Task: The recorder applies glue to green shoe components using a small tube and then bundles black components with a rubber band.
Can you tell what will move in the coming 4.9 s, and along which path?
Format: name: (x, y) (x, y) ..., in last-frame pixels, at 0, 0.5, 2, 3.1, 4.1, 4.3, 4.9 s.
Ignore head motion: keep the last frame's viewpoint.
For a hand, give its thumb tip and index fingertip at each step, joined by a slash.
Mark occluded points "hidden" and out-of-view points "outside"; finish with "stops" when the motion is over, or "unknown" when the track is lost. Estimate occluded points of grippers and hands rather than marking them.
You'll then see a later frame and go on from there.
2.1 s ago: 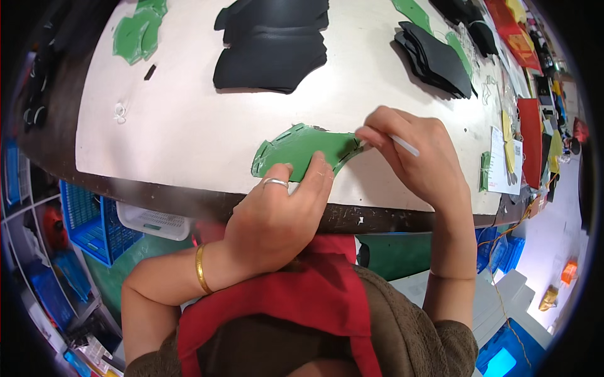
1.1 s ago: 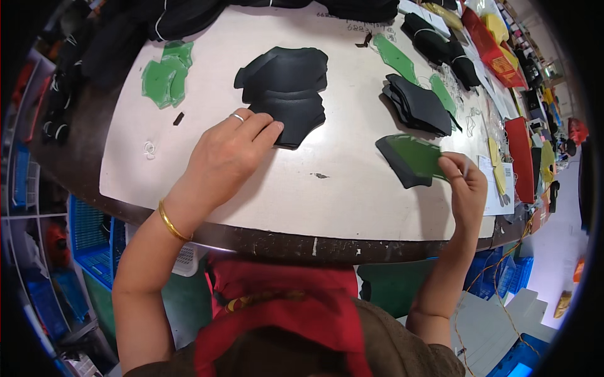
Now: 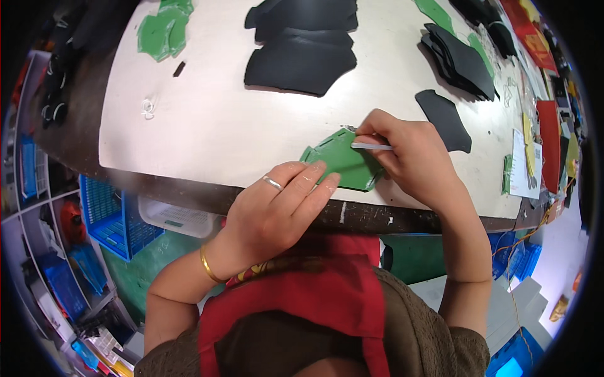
green plastic template: (343, 160) (348, 159) (345, 157) (347, 153) (385, 132) (361, 153) (341, 154)
thin white pen-like tube: (373, 146) (406, 134) (431, 115) (429, 115) (457, 132) (425, 138) (375, 130)
black leather piece: (299, 68) (299, 68) (299, 68) (299, 68) (341, 155) (317, 156) hidden
left hand: (310, 202)/(328, 181) (310, 198)/(336, 176) (342, 208)/(360, 183) (335, 187)/(352, 169) (316, 187)/(330, 177) (309, 197)/(320, 183) (307, 195)/(325, 177)
right hand: (360, 141)/(364, 136) (389, 152)/(391, 139) (385, 111)/(398, 110) (395, 118)/(397, 110) (426, 117)/(419, 111) (386, 133)/(383, 127) (359, 134)/(362, 124)

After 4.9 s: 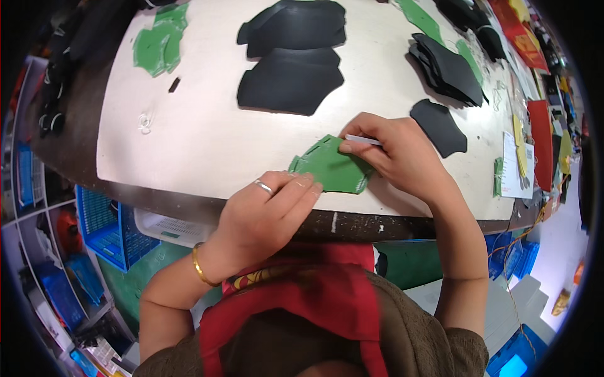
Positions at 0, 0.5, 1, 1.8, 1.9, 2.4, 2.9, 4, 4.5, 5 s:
green plastic template: (330, 166) (332, 162) (333, 162) (334, 162) (331, 161) (331, 161) (332, 158) (345, 171) (343, 165) (344, 165)
thin white pen-like tube: (363, 140) (382, 137) (331, 157) (384, 115) (434, 121) (424, 149) (362, 110) (398, 150) (389, 130) (432, 128)
left hand: (299, 206)/(315, 188) (303, 206)/(326, 182) (332, 223)/(339, 190) (333, 214)/(346, 189) (332, 210)/(345, 185) (331, 202)/(346, 177) (325, 194)/(340, 176) (304, 212)/(315, 198) (307, 204)/(326, 186) (324, 210)/(347, 185)
right hand: (347, 145)/(351, 135) (380, 136)/(388, 124) (299, 175)/(306, 169) (349, 120)/(365, 118) (374, 133)/(382, 134) (383, 146)/(395, 141) (364, 123)/(368, 126) (369, 151)/(368, 149) (373, 147)/(377, 140) (407, 126)/(408, 120)

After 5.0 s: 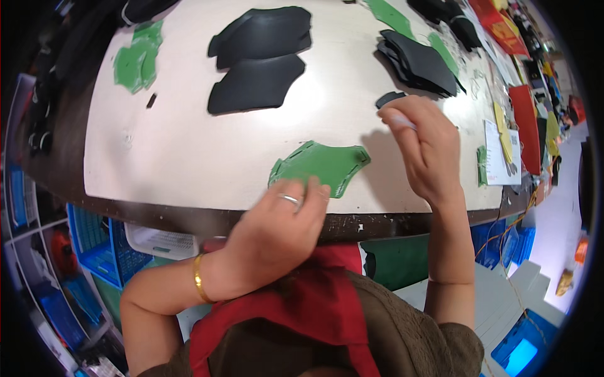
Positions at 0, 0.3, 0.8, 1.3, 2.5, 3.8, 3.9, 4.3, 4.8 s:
green plastic template: (318, 167) (281, 173) (315, 166) (314, 165) (416, 107) (313, 164) (310, 165) (286, 178) (310, 164)
thin white pen-like tube: (404, 122) (330, 159) (416, 124) (413, 165) (475, 124) (404, 115) (400, 127) (306, 151) (422, 122)
black leather piece: (257, 85) (257, 85) (257, 85) (257, 85) (277, 84) hidden hidden hidden hidden
left hand: (301, 212)/(322, 186) (320, 225)/(323, 192) (317, 214)/(330, 188) (312, 206)/(330, 181) (247, 134)/(264, 115) (296, 213)/(313, 185) (304, 217)/(317, 187) (316, 222)/(316, 190) (312, 205)/(321, 180)
right hand: (377, 122)/(379, 116) (290, 172)/(302, 170) (357, 136)/(370, 143) (365, 162)/(377, 157) (447, 104)/(437, 98) (372, 110)/(376, 106) (350, 125)/(355, 126) (276, 165)/(286, 156) (361, 133)/(370, 134)

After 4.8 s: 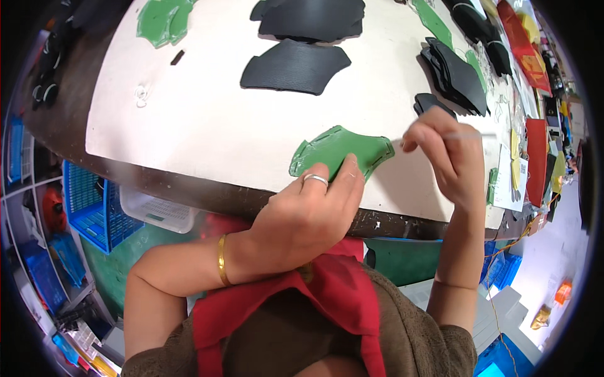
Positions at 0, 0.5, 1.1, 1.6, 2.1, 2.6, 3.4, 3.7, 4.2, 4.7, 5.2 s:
green plastic template: (340, 153) (338, 147) (341, 150) (450, 123) (393, 127) (342, 161) (343, 155) (299, 164) (341, 153) (337, 150) (345, 153)
thin white pen-like tube: (458, 136) (438, 162) (385, 107) (500, 149) (470, 143) (391, 145) (448, 132) (354, 148) (435, 106) (434, 164) (396, 113)
black leather piece: (295, 67) (295, 67) (295, 67) (307, 65) (348, 158) hidden hidden hidden hidden hidden hidden
left hand: (335, 194)/(348, 171) (334, 182)/(358, 156) (328, 187)/(347, 169) (268, 86)/(281, 63) (314, 188)/(328, 176) (304, 202)/(317, 186) (320, 204)/(340, 177) (336, 218)/(345, 182) (337, 201)/(351, 178) (339, 187)/(360, 160) (330, 189)/(351, 170)
right hand: (400, 133)/(406, 135) (389, 149)/(401, 145) (380, 122)/(379, 110) (474, 131)/(469, 129) (428, 120)/(420, 119) (361, 142)/(360, 135) (417, 118)/(416, 109) (312, 163)/(324, 159) (383, 114)/(399, 121) (389, 155)/(402, 152) (385, 124)/(387, 117)

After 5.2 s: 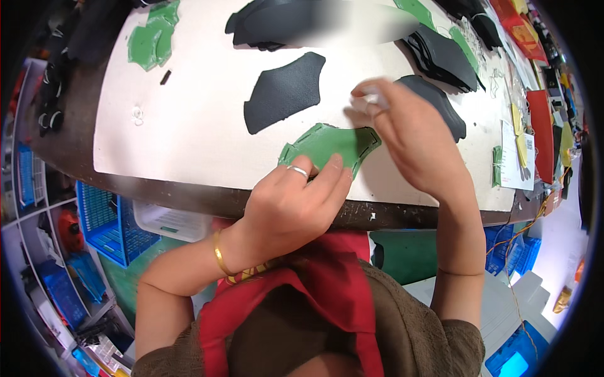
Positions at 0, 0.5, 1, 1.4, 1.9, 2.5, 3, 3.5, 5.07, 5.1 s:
green plastic template: (329, 147) (446, 95) (324, 160) (326, 159) (326, 158) (322, 156) (296, 165) (323, 155) (442, 106) (439, 102)
thin white pen-like tube: (372, 99) (501, 118) (375, 145) (391, 130) (432, 136) (360, 112) (316, 146) (441, 134) (489, 115) (489, 113)
black leather piece: (285, 92) (319, 131) hidden hidden hidden hidden hidden hidden (426, 104) (426, 104)
left hand: (319, 185)/(337, 164) (284, 161)/(294, 143) (284, 195)/(295, 182) (287, 188)/(302, 174) (301, 206)/(323, 179) (321, 206)/(331, 184) (320, 211)/(323, 191) (316, 201)/(331, 183) (258, 63)/(266, 42) (256, 63)/(264, 44)
right hand: (361, 112)/(364, 105) (469, 105)/(464, 103) (348, 144)/(351, 142) (367, 145)/(367, 137) (386, 119)/(387, 108) (318, 116)/(336, 118) (284, 149)/(297, 141) (373, 132)/(379, 133) (469, 108)/(464, 106) (469, 106)/(463, 103)

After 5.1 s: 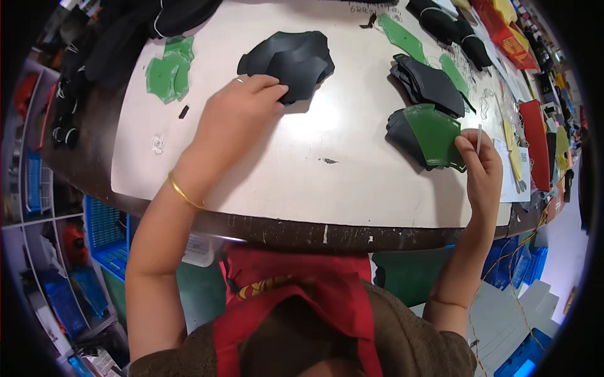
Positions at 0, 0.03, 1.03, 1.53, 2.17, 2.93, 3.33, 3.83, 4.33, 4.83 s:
green plastic template: (436, 136) (433, 133) (331, 185) (332, 183) (310, 192) (334, 180) (329, 180) (310, 174) (318, 173) (380, 146)
thin white pen-like tube: (479, 139) (479, 138) (363, 164) (374, 156) (334, 167) (391, 134) (407, 200) (364, 159) (322, 124) hidden
left hand: (271, 102)/(279, 83) (270, 102)/(277, 85) (301, 220)/(314, 205) (304, 218)/(321, 200) (331, 237)/(336, 210) (328, 225)/(339, 208) (326, 212)/(342, 188) (307, 207)/(336, 183) (307, 204)/(329, 184) (320, 208)/(331, 200)
right hand: (461, 136)/(456, 134) (461, 134)/(455, 131) (348, 170)/(350, 162) (375, 164)/(376, 155) (298, 185)/(307, 179) (352, 144)/(367, 144) (364, 196)/(375, 192) (352, 166)/(349, 156) (329, 148)/(332, 134) (394, 137)/(397, 132)

